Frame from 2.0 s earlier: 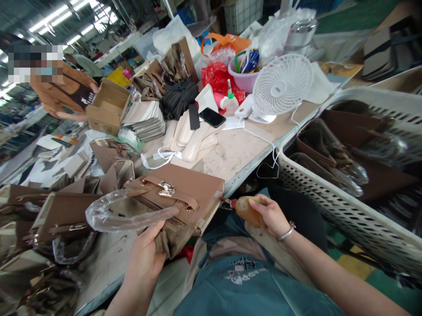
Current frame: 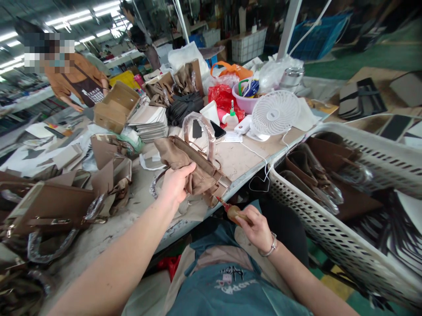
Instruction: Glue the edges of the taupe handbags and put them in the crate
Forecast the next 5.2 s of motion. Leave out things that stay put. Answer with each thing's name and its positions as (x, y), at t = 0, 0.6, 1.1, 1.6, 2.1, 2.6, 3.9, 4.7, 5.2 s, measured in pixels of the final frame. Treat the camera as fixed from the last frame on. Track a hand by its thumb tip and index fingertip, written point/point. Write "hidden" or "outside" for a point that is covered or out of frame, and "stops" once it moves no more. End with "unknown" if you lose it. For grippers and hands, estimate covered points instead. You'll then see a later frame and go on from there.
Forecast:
amber glue bottle with red nozzle: (235, 213) (241, 210) (241, 209) (246, 202) (248, 196) (245, 198) (248, 200) (257, 184) (258, 184)
taupe handbag with wrapped handles: (194, 171) (200, 170) (202, 168) (207, 167) (212, 164) stops
left hand: (199, 165)/(194, 161) (204, 161)/(198, 158) (206, 160)/(200, 155) (212, 152)/(206, 151) (219, 147)/(212, 147) (218, 150)/(215, 146) (218, 150)/(216, 145) (218, 150)/(216, 144) (219, 150)/(219, 144)
right hand: (241, 215)/(239, 215) (244, 211)/(242, 211) (246, 208)/(245, 209) (249, 203)/(248, 203) (251, 203)/(246, 203) (247, 202)/(245, 204) (249, 204)/(246, 206) (259, 194)/(253, 195) (261, 194)/(254, 197)

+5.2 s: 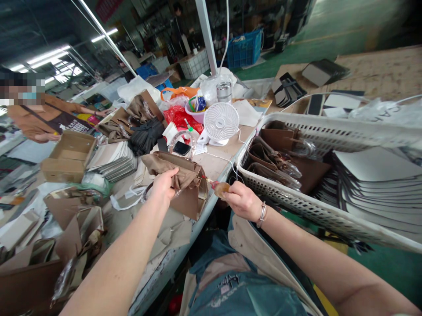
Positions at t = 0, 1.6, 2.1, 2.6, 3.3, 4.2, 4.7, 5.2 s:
amber glue bottle with red nozzle: (222, 190) (223, 193) (223, 194) (222, 188) (222, 198) (225, 206) (238, 208) (251, 212)
taupe handbag with wrapped handles: (181, 184) hidden hidden (183, 185) (183, 184) (184, 187) (169, 198) (110, 209)
right hand: (226, 198)/(223, 202) (227, 200)/(223, 203) (227, 199)/(224, 204) (226, 194)/(223, 197) (225, 204)/(223, 207) (224, 200)/(227, 204) (238, 204)/(234, 205) (252, 205)/(247, 201)

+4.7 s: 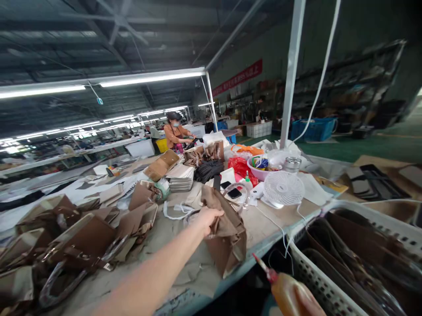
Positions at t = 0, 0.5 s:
amber glue bottle with red nozzle: (289, 294) (309, 314)
taupe handbag with wrapped handles: (224, 232) (186, 215)
left hand: (229, 212)/(223, 210) (162, 215)/(168, 212)
right hand: (291, 288)/(282, 286) (314, 303)/(305, 294)

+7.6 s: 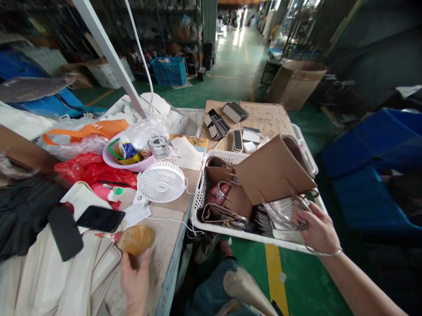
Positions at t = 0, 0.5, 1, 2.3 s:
taupe handbag with wrapped handles: (276, 171) (201, 272) outside hidden
right hand: (296, 208)/(301, 209) (261, 306)/(245, 299) unknown

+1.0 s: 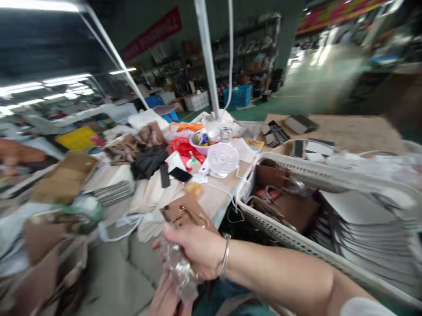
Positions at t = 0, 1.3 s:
taupe handbag with wrapped handles: (188, 224) outside

